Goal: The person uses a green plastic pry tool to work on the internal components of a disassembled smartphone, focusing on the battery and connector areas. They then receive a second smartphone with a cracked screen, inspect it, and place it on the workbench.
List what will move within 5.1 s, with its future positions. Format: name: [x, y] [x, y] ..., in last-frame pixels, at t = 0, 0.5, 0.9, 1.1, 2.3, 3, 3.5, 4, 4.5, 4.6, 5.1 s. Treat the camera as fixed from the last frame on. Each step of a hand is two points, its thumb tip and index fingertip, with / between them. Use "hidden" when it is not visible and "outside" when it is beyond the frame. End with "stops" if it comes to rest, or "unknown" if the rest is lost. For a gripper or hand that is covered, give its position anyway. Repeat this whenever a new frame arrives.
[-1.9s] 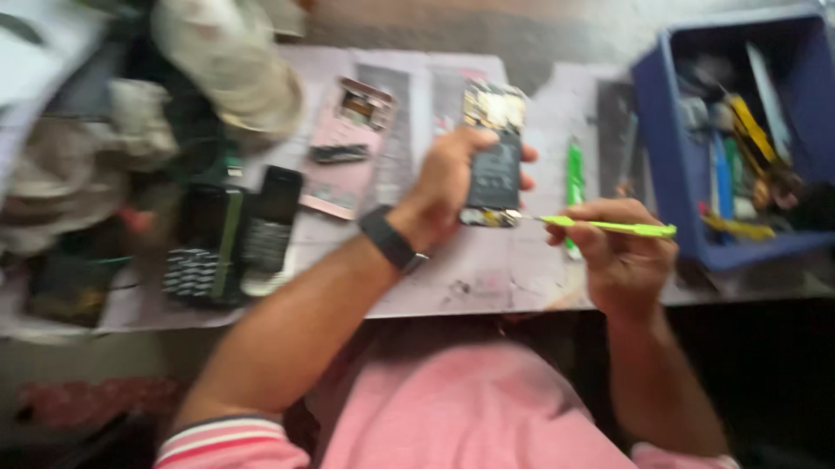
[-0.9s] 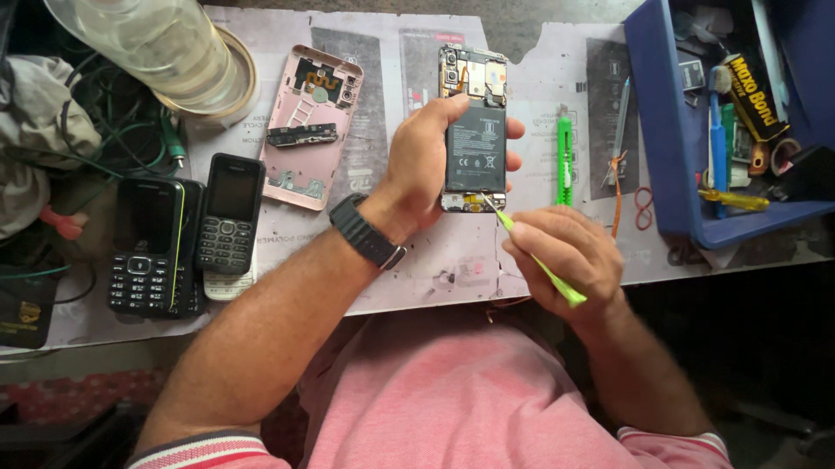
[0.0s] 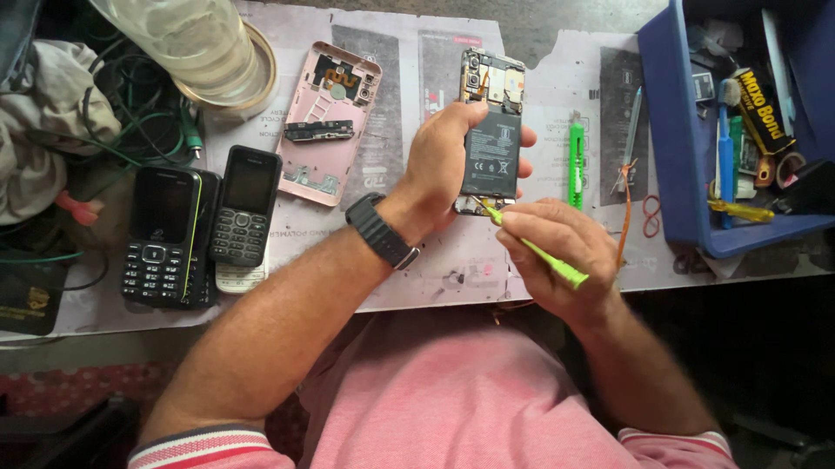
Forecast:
lime green precision screwdriver: [536, 249] [494, 259] [523, 266] [543, 245] [603, 211] [584, 216] [613, 232] [589, 246] [575, 250] [572, 249] [566, 247]
left hand: [473, 104]/[515, 116] [458, 99]/[502, 105] [464, 97]/[512, 118] [467, 93]/[519, 118] [505, 141]/[530, 126] [505, 147]/[527, 131] [490, 136]/[521, 120] [479, 127]/[515, 116] [484, 130]/[516, 117] stops
right hand: [497, 231]/[511, 215] [481, 246]/[473, 233] [492, 237]/[500, 229] [506, 233]/[513, 213] [577, 211]/[583, 191] [559, 208]/[570, 191] [578, 224]/[589, 204] [553, 233]/[565, 218] [538, 239]/[551, 225] [535, 238]/[547, 224] [529, 237]/[542, 220]

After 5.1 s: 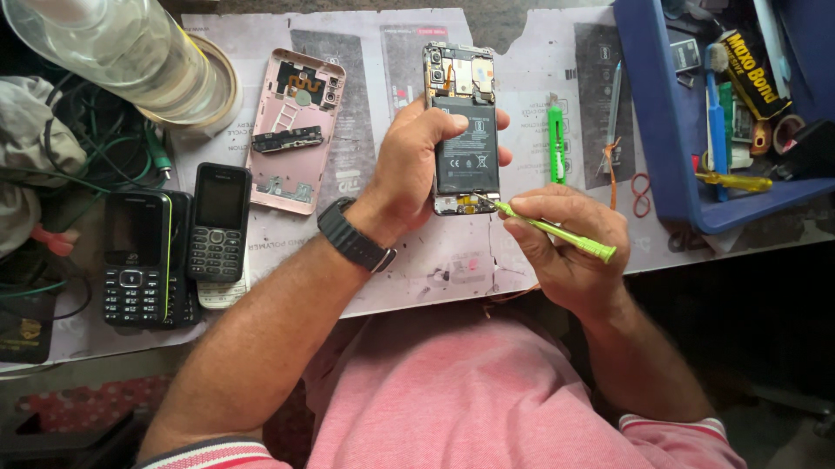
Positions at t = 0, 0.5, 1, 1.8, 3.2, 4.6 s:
opened smartphone with exposed battery: [463, 129] [458, 127] [464, 132] [471, 134] [486, 155] [495, 154]
lime green precision screwdriver: [551, 228] [600, 237] [585, 153] [585, 153] hidden hidden
left hand: [455, 119]/[487, 98] [452, 119]/[483, 93] [471, 131]/[493, 97] [430, 85]/[502, 100] [484, 156]/[500, 131] [488, 152]/[497, 113]
right hand: [508, 222]/[520, 204] [546, 222]/[564, 203] [585, 179]/[650, 97] [570, 177]/[593, 129] [501, 172]/[506, 112] [527, 150]/[512, 122]

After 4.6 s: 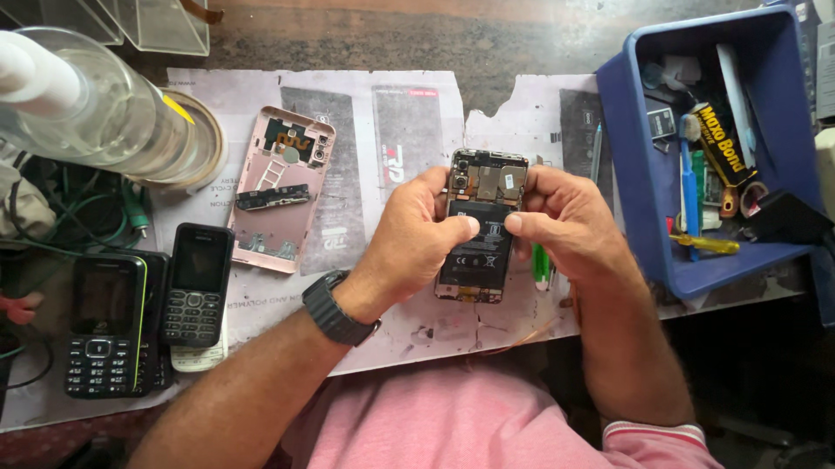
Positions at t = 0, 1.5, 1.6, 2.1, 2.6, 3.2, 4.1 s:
right hand: [511, 224]/[497, 191] [509, 217]/[502, 173] [510, 218]/[502, 175] [510, 224]/[504, 158] [508, 226]/[505, 157] [509, 227]/[504, 157] [516, 232]/[506, 165]

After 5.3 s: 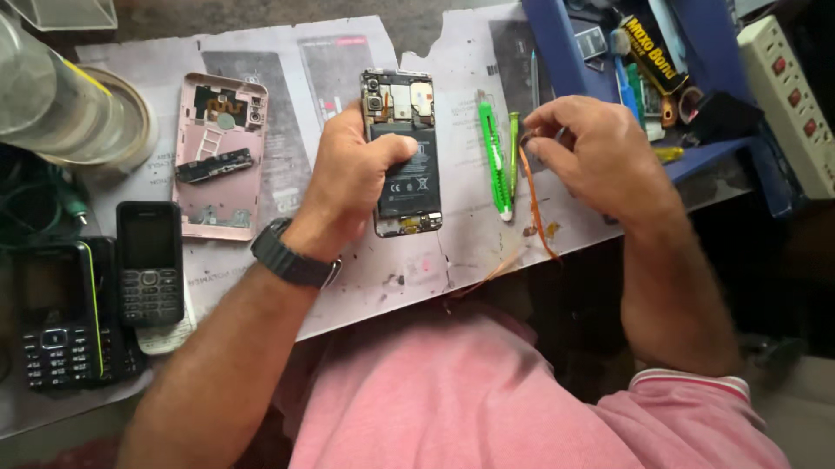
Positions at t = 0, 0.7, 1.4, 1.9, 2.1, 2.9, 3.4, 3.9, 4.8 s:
lime green precision screwdriver: [513, 159] [513, 159] [513, 159] [513, 159] [513, 159] [567, 166] [482, 219] [493, 220] [501, 216]
green utility knife: [494, 156] [540, 121] [643, 128] [460, 192] stops
right hand: [532, 148]/[532, 125] [541, 113]/[534, 113] [630, 169]/[638, 84] [571, 142]/[586, 106] [537, 147]/[546, 113] [591, 164]/[590, 138] [495, 228]/[508, 206] [503, 227]/[521, 205] [514, 223]/[530, 201]

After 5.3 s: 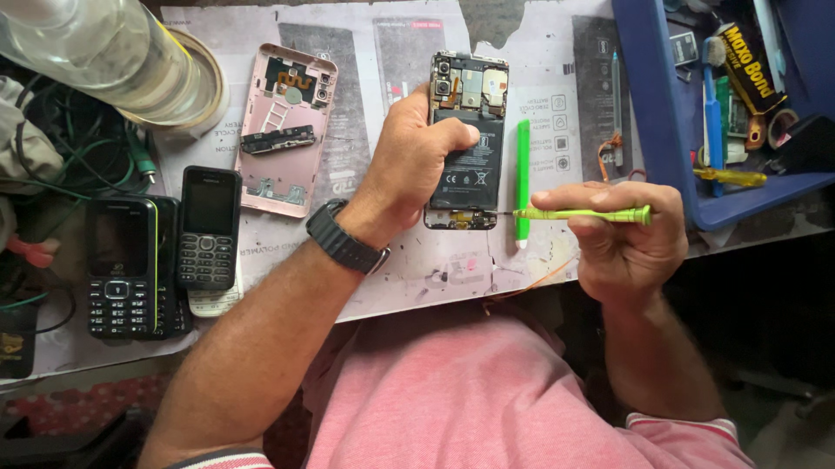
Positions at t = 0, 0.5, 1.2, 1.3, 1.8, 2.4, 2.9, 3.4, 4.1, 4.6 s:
lime green precision screwdriver: [574, 215] [635, 63] [584, 70] [580, 71] [599, 68] [582, 105] [567, 99] [589, 89] [627, 73] [624, 76]
left hand: [471, 130]/[480, 104] [486, 132]/[497, 103] [484, 133]/[500, 108] [485, 134]/[499, 107] [490, 138]/[500, 111] [472, 152]/[504, 116] [477, 152]/[503, 115] [472, 138]/[504, 108] [454, 109]/[486, 99] [456, 110]/[492, 101]
right hand: [585, 223]/[606, 197] [631, 70]/[666, 37] [574, 81]/[625, 6] [572, 84]/[620, 4] [582, 84]/[651, 11] [559, 125]/[629, 68] [544, 118]/[608, 69] [562, 110]/[632, 61] [605, 84]/[685, 37] [600, 86]/[680, 43]

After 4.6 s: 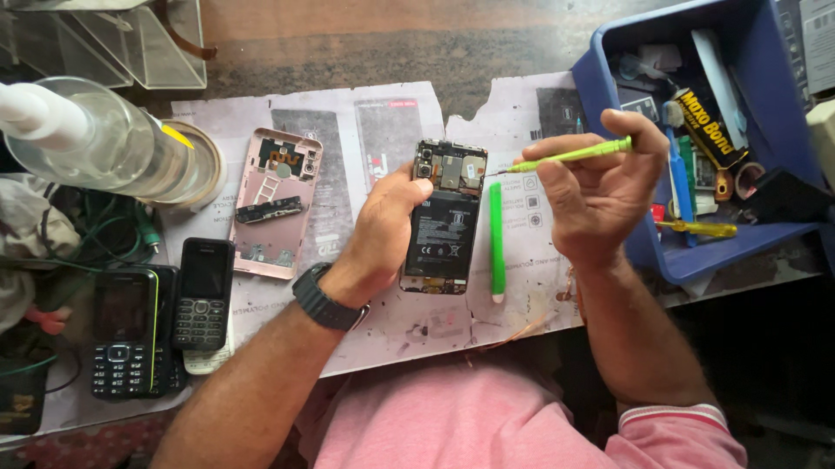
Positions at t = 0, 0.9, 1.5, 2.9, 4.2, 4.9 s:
opened smartphone with exposed battery: [444, 216] [424, 196] [423, 202] [465, 213] [429, 243] [429, 243]
lime green precision screwdriver: [561, 158] [556, 211] [567, 222] [548, 156] [484, 168] [418, 180]
green utility knife: [496, 242] [529, 225] [549, 239] [536, 257] [536, 257] hidden
left hand: [425, 187]/[457, 176] [406, 175]/[426, 156] [419, 194]/[433, 172] [457, 227]/[462, 176] [416, 279]/[384, 254] [399, 292]/[382, 254]
right hand: [547, 163]/[608, 128] [534, 229]/[536, 172] [550, 239]/[553, 203] [501, 174]/[497, 158] [463, 187]/[472, 189] [422, 191]/[441, 154]

